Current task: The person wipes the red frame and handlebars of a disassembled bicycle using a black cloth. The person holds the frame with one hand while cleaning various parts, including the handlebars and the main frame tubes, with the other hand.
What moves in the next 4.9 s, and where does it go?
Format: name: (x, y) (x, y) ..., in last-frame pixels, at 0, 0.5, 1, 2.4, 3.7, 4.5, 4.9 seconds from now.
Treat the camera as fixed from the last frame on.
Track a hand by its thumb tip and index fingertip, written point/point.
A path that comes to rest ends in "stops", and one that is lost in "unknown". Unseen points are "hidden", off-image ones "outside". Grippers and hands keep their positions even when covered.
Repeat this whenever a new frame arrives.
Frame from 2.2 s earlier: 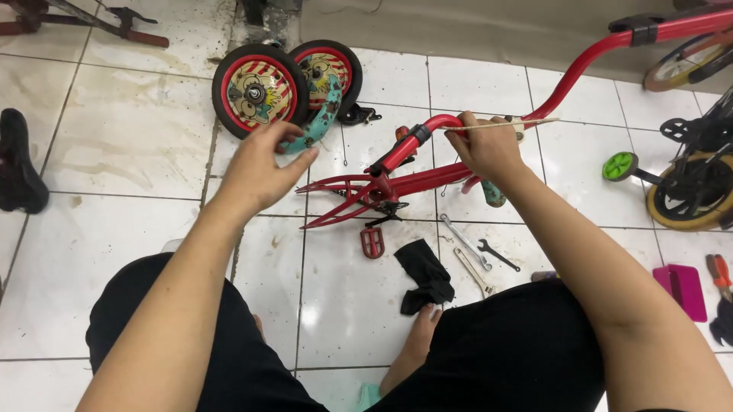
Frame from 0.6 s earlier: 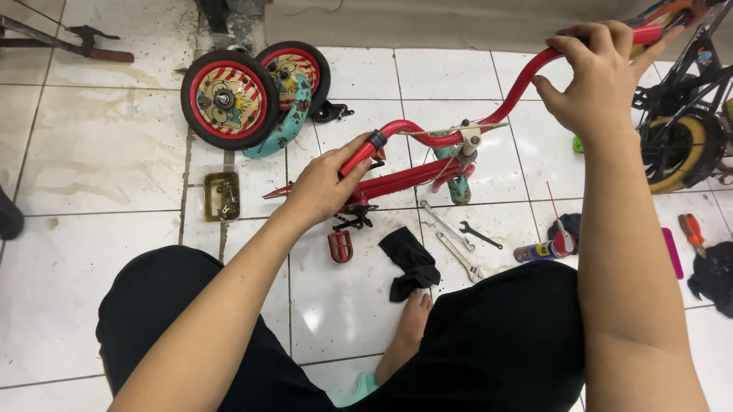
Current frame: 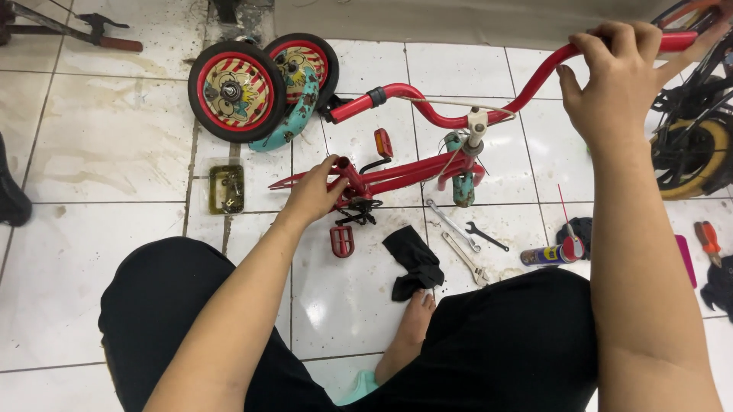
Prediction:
red bicycle frame with handlebars: (421, 169) (422, 174) (431, 182) (415, 157) (412, 159) (421, 159) (412, 162)
left hand: (343, 184)/(337, 159) (345, 181)/(336, 171) (359, 192)/(345, 179) (342, 199)/(327, 175) (334, 228)/(326, 191) (362, 198)/(359, 184) (362, 196)/(359, 183)
right hand: (563, 61)/(573, 38) (591, 89)/(623, 68) (583, 136)/(624, 125) (526, 130)/(541, 109) (573, 127)/(564, 87) (423, 224)/(416, 221) (399, 272)/(407, 255)

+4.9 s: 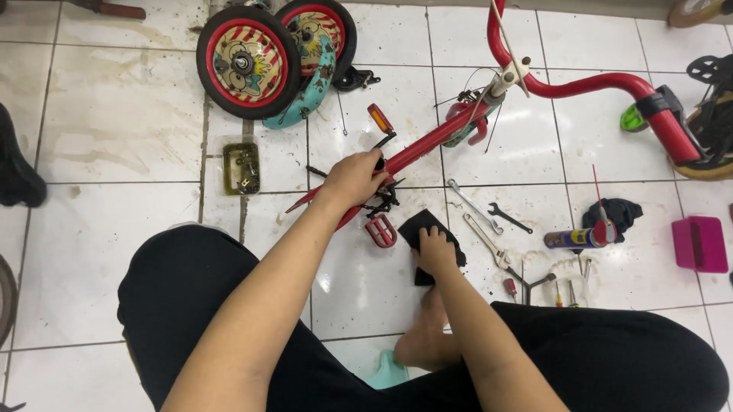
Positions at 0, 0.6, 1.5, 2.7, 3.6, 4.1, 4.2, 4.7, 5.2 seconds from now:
black cloth: (429, 238) (357, 218) (344, 231) (335, 226) (339, 229) (357, 208) (349, 214) (349, 217) (346, 235)
left hand: (382, 174)/(378, 160) (387, 159)/(387, 157) (389, 167)/(388, 159) stops
right hand: (416, 252)/(424, 235) (373, 195)/(372, 191) (356, 192)/(366, 190) (327, 221)/(336, 225) (318, 230)/(331, 227) (354, 194)/(360, 194) (342, 200)/(347, 204) (347, 196)/(352, 201) (326, 248)/(333, 254)

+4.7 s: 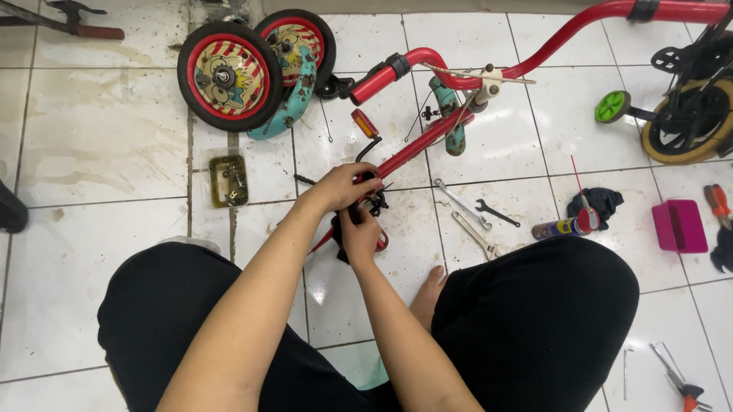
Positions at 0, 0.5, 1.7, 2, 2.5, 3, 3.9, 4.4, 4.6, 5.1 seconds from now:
red bicycle frame with handlebars: (424, 141) (429, 137) (443, 126) (441, 124) (443, 127) (452, 120) (435, 132) (449, 121) (409, 153) (404, 155)
black cloth: (346, 227) (344, 245) (389, 169) (399, 176) (399, 178) (404, 169) (390, 184) (400, 176) (423, 152) (419, 153)
left hand: (378, 182)/(381, 175) (379, 178)/(379, 170) (368, 192)/(368, 174) (371, 190)/(370, 171) (372, 195)/(372, 178) (370, 195)/(371, 177) (369, 188)/(369, 173) stops
right hand: (342, 206)/(347, 211) (324, 259)/(332, 264) (399, 174)/(384, 157) (413, 167)/(400, 166) (410, 168)/(395, 163) (421, 161)/(410, 153) (408, 176)/(395, 174) (417, 155)/(409, 152) (452, 127)/(453, 131) (446, 132)/(441, 126)

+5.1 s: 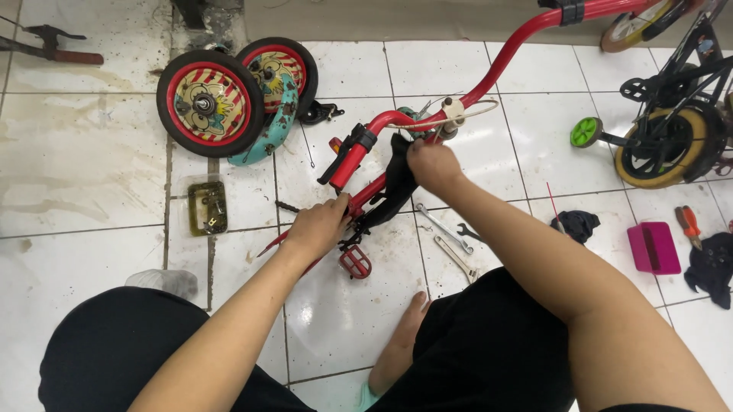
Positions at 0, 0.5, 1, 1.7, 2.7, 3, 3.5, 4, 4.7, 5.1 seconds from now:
red bicycle frame with handlebars: (380, 183) (382, 185) (417, 154) (421, 146) (380, 185) (381, 187) (384, 184) (382, 185) (368, 188) (393, 173)
black cloth: (396, 179) (403, 177) (388, 183) (335, 174) (344, 173) (360, 121) (353, 152) (355, 157) (393, 171) (379, 143)
left hand: (346, 218)/(342, 204) (365, 217)/(339, 183) (337, 145)/(347, 157) (323, 130)/(344, 145) (315, 138)/(329, 149) (326, 138)/(337, 157) (324, 137)/(335, 157) (327, 137)/(339, 162) (320, 135)/(330, 153) (324, 137)/(333, 158)
right hand: (422, 158)/(417, 151) (421, 166)/(410, 154) (404, 184)/(398, 179) (348, 161)/(331, 134) (369, 142)/(349, 120) (371, 126)/(359, 103) (377, 130)/(361, 104) (378, 136)/(360, 101) (413, 139)/(408, 126) (404, 113)/(400, 86)

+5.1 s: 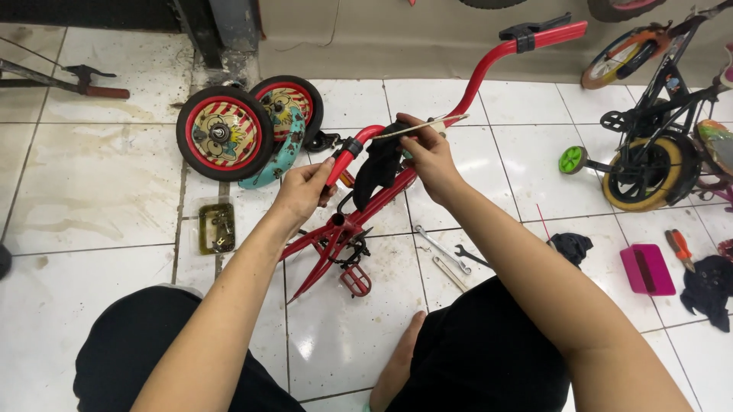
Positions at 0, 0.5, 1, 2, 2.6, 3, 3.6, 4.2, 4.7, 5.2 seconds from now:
black cloth: (379, 165) (385, 163) (398, 165) (365, 165) (381, 169) (383, 165) (373, 161) (404, 157) (366, 170) (390, 163)
left hand: (331, 160)/(339, 178) (334, 162)/(339, 187) (334, 162)/(341, 188) (335, 164)/(343, 183) (339, 166)/(347, 180) (335, 166)/(345, 181) (337, 169)/(346, 183) (355, 174)/(333, 175) (348, 179)/(332, 180) (354, 183)/(339, 181)
right hand: (401, 139)/(397, 116) (404, 153)/(403, 147) (418, 143)/(416, 130) (389, 157)/(390, 124) (393, 153)/(395, 126) (405, 161)/(404, 138) (399, 158)/(397, 132) (429, 152)/(422, 129) (394, 164)/(388, 138) (398, 151)/(391, 125)

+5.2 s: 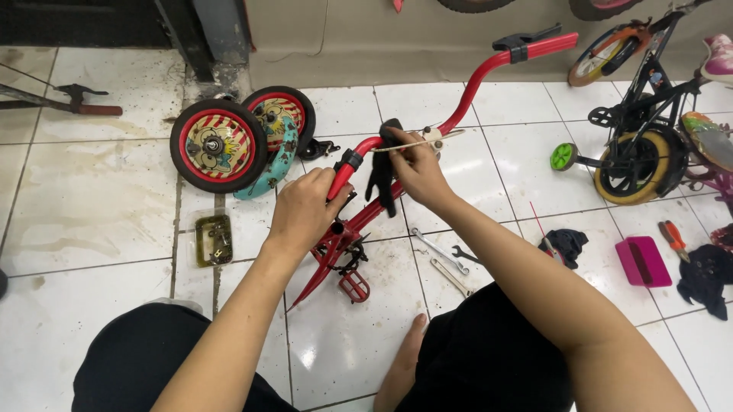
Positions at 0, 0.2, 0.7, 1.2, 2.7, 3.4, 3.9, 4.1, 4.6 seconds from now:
red bicycle frame with handlebars: (392, 196) (387, 197) (385, 201) (386, 201) (380, 208) (374, 210) (372, 210) (365, 218) (377, 209)
black cloth: (383, 168) (371, 172) (372, 173) (378, 169) (355, 168) (380, 177) (376, 177) (371, 196) (389, 166)
right hand: (390, 156)/(382, 131) (395, 157)/(391, 133) (388, 160)/(382, 135) (394, 169)/(391, 143) (347, 163)/(359, 146) (384, 166)/(392, 158) (378, 166)/(377, 156) (370, 181)/(366, 170) (392, 151)/(390, 130)

